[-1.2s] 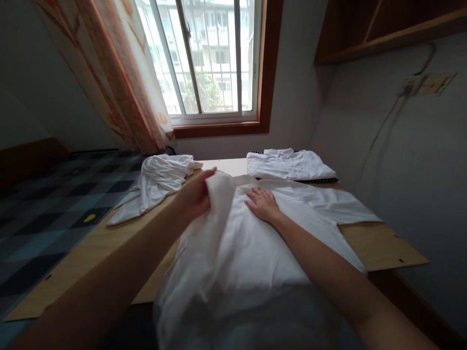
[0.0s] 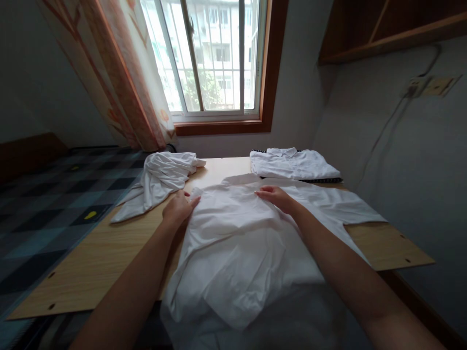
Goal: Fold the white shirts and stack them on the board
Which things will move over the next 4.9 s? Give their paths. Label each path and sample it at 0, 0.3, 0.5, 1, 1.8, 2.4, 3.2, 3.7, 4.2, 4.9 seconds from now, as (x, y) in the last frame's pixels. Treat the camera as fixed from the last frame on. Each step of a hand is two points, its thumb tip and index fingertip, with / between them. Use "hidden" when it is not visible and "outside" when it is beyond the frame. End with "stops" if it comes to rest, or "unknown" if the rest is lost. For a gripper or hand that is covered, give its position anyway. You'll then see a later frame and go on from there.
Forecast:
white long-sleeved shirt: (255, 251) (255, 250) (255, 251) (256, 254) (264, 254) (258, 255) (258, 250) (260, 228) (255, 235) (252, 235)
left hand: (198, 197)/(188, 197) (195, 194)/(193, 202) (191, 194)/(189, 198) (193, 195)/(189, 199) (194, 195)/(192, 198) (195, 192)/(191, 200) (196, 191)/(192, 191) (172, 151)/(163, 149) (199, 177)/(193, 165) (201, 206)/(202, 207)
right hand: (254, 194)/(265, 199) (255, 191)/(259, 198) (259, 194)/(262, 201) (281, 203)/(274, 202) unknown

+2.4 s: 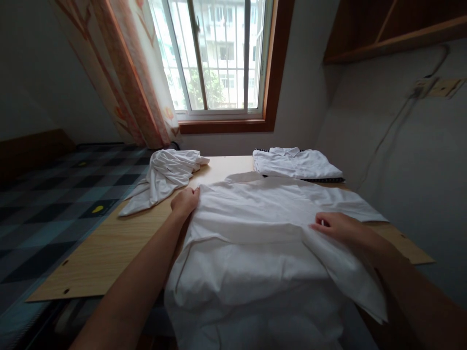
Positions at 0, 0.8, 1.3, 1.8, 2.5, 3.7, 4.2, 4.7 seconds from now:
white long-sleeved shirt: (259, 251) (260, 246) (262, 224) (257, 232) (254, 231) (259, 233) stops
left hand: (198, 188)/(195, 197) (200, 188)/(196, 187) (179, 148)/(170, 146) (203, 174)/(197, 163) (205, 202)/(206, 204) (200, 203)/(203, 207) (201, 186)/(205, 183) (211, 188)/(207, 181)
right hand: (309, 222)/(318, 228) (304, 179)/(302, 178) (327, 138)/(326, 135) unknown

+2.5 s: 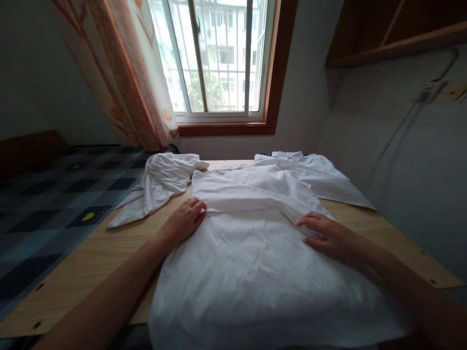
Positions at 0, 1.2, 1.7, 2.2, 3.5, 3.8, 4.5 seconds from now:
left hand: (205, 211)/(206, 213) (200, 212)/(203, 217) (201, 193)/(205, 189) (212, 195)/(207, 187) (217, 182)/(209, 175) stops

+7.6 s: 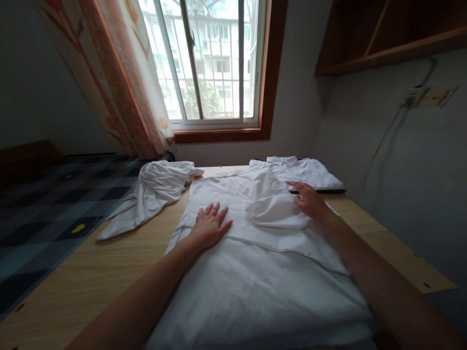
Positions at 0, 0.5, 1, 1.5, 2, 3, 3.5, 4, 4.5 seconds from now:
right hand: (295, 194)/(284, 182) (308, 203)/(314, 203) (316, 179)/(306, 182) (279, 200)/(279, 205) (288, 206)/(285, 197) (303, 197)/(298, 196) (307, 197)/(302, 196) unknown

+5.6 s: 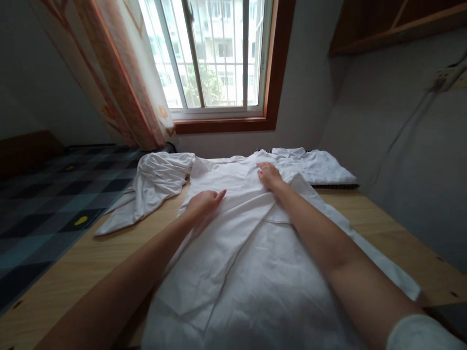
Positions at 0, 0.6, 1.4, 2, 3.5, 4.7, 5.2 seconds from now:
left hand: (225, 191)/(217, 205) (213, 198)/(206, 203) (214, 206)/(208, 211) (214, 206)/(208, 211) unknown
right hand: (260, 170)/(257, 165) (256, 172)/(257, 169) (255, 168)/(259, 162) (263, 162)/(264, 162) (269, 178)/(269, 172) (268, 175)/(263, 172) (240, 198)/(233, 196)

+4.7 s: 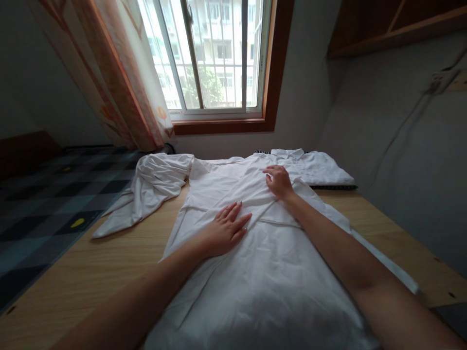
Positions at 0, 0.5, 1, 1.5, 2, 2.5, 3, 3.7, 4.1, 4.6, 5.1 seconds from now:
left hand: (245, 231)/(250, 216) (246, 233)/(250, 218) (246, 229)/(246, 235) (251, 235)/(257, 226) (247, 227)/(248, 211) (234, 244)/(237, 226) (230, 248)/(234, 230) (251, 226)/(250, 206) (253, 232)/(251, 208) unknown
right hand: (267, 177)/(262, 174) (240, 200)/(233, 197) (246, 192)/(239, 189) (237, 196)/(236, 186) (243, 191)/(243, 183) (255, 177)/(258, 170) (264, 170)/(266, 166) (247, 183)/(247, 178) (246, 175)/(252, 167) (251, 167)/(258, 162) (241, 185)/(239, 184)

